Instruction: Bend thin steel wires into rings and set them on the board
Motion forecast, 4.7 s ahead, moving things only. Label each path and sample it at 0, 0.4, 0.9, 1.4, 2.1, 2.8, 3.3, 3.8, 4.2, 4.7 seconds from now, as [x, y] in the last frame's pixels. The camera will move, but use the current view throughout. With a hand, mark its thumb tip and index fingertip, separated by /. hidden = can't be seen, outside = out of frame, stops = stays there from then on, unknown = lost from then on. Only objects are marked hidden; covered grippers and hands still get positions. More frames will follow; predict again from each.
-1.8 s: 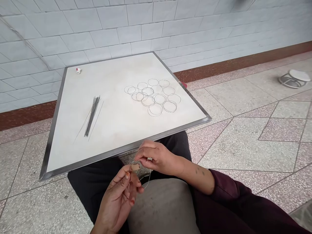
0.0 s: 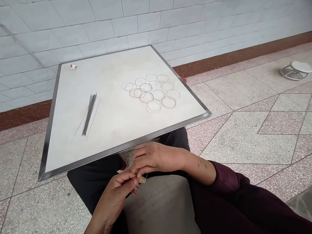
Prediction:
thin steel wire ring: [141, 179] [143, 180] [144, 179] [143, 180] [142, 181] [144, 183] [144, 176] [136, 165] [124, 161] [117, 161]
small tan piece of tape: [142, 179] [141, 182] [139, 180] [137, 178] [138, 180] [138, 181] [136, 178] [128, 173] [114, 169] [108, 173]
left hand: [140, 178]/[141, 185] [138, 179]/[140, 180] [136, 176]/[138, 174] [135, 175]/[136, 172] [135, 175]/[133, 186] [135, 177]/[132, 186] [133, 178]/[133, 185] [127, 174]/[125, 174] [114, 173]/[113, 174] [110, 175]/[107, 175]
right hand: [137, 176]/[134, 175] [138, 175]/[134, 176] [137, 173]/[132, 174] [136, 170]/[131, 173] [136, 170]/[129, 176] [135, 171]/[129, 179] [134, 165]/[130, 167] [138, 141]/[131, 150] [138, 170]/[132, 161] [131, 166]/[129, 160]

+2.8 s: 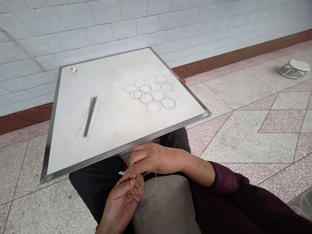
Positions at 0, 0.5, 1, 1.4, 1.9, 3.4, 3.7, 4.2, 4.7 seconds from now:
thin steel wire ring: [145, 183] [145, 176] [137, 166] [125, 162] [118, 163] [131, 163] stops
small tan piece of tape: [139, 182] [137, 179] [129, 174] [115, 170] [109, 174] [125, 169] [127, 170] [127, 169] [130, 168]
left hand: [136, 178]/[134, 187] [135, 179]/[134, 186] [128, 174]/[126, 175] [116, 174]/[115, 175] [111, 176]/[109, 176] [126, 171]/[125, 171] [128, 172]/[126, 173] [128, 171]/[125, 170] [129, 170]/[128, 171]
right hand: [136, 172]/[130, 179] [135, 166]/[131, 168] [139, 142]/[132, 151] [139, 170]/[133, 161] [132, 167]/[130, 161] [131, 155]/[128, 151] [134, 156]/[127, 155] [134, 153]/[128, 155] [133, 155]/[129, 154]

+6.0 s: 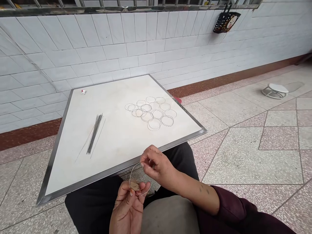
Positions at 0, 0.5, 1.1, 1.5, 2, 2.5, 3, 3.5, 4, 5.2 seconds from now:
thin steel wire ring: [140, 177] [134, 173] [138, 172] [140, 171] [140, 171] [141, 172] stops
small tan piece of tape: [135, 186] [128, 181] [132, 180] [133, 181] [133, 180] [134, 180] [134, 181] [135, 181] [135, 180] [132, 179]
left hand: [134, 189]/[131, 190] [127, 184]/[124, 183] [132, 182]/[130, 181] [133, 183]/[130, 181] [133, 182]/[132, 182] [134, 182]/[133, 182] [134, 182]/[133, 182] [134, 183]/[134, 183] [134, 183]/[135, 181] [133, 180]/[130, 179]
right hand: [143, 165]/[142, 166] [139, 186]/[135, 153] [139, 202]/[135, 151] [143, 205]/[138, 147] [142, 201]/[134, 157] [144, 202]/[134, 156] [145, 205]/[134, 157] [145, 205]/[135, 161] [143, 200]/[136, 161] [142, 194]/[135, 159]

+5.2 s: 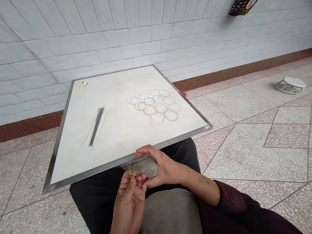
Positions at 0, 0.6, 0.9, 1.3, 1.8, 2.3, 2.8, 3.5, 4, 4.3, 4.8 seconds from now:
thin steel wire ring: [143, 168] [137, 162] [137, 162] [138, 163] [138, 162] [137, 162] stops
right hand: [143, 188]/[137, 154] [138, 182]/[138, 170] [138, 178]/[136, 174] [139, 177]/[137, 175] [140, 177]/[139, 174] [139, 178]/[138, 174] [139, 173]/[139, 173] [139, 170]/[141, 171] [139, 172]/[140, 172] [138, 172]/[139, 173] [140, 171]/[138, 174]

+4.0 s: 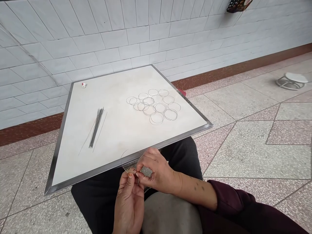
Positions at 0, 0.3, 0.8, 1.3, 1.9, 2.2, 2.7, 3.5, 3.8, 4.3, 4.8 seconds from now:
thin steel wire ring: [135, 161] [134, 162] [135, 162] [136, 162] [136, 162] [136, 161] [135, 156] [142, 146] [153, 139] [158, 133] [157, 134]
small tan piece of tape: [131, 171] [131, 172] [130, 171] [131, 171] [131, 170] [130, 170] [132, 165] [137, 152] [145, 141] [153, 130] [150, 131]
left hand: [133, 172]/[130, 175] [133, 172]/[130, 174] [131, 171]/[129, 172] [132, 171]/[130, 173] [132, 171]/[130, 170] [131, 172]/[129, 171] [130, 166]/[127, 166] [136, 152]/[133, 153] [147, 142]/[145, 142] [151, 131]/[153, 131] [151, 136]/[150, 132]
right hand: [139, 173]/[139, 173] [138, 173]/[139, 174] [140, 172]/[137, 175] [142, 173]/[139, 176] [142, 172]/[139, 176] [142, 172]/[138, 176] [140, 171]/[139, 167] [159, 147]/[158, 143] [163, 133]/[161, 138] [164, 129]/[165, 133] [163, 129]/[164, 134]

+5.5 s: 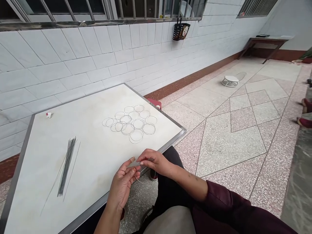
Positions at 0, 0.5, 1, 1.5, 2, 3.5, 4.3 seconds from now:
thin steel wire ring: [144, 172] [146, 180] [147, 182] [146, 187] [146, 193] [146, 192] [149, 197]
small tan piece of tape: [135, 164] [135, 169] [136, 168] [136, 169] [137, 173] [134, 176] [135, 177]
left hand: [135, 167]/[133, 159] [138, 172]/[136, 163] [140, 174]/[139, 164] [139, 177]/[138, 164] [139, 185]/[139, 169] [137, 184]/[135, 171] [140, 188]/[136, 175]
right hand: [140, 163]/[138, 161] [140, 171]/[137, 172] [141, 175]/[138, 175] [141, 180]/[138, 179] [141, 185]/[139, 186] [138, 181]/[136, 183] [139, 189]/[138, 190]

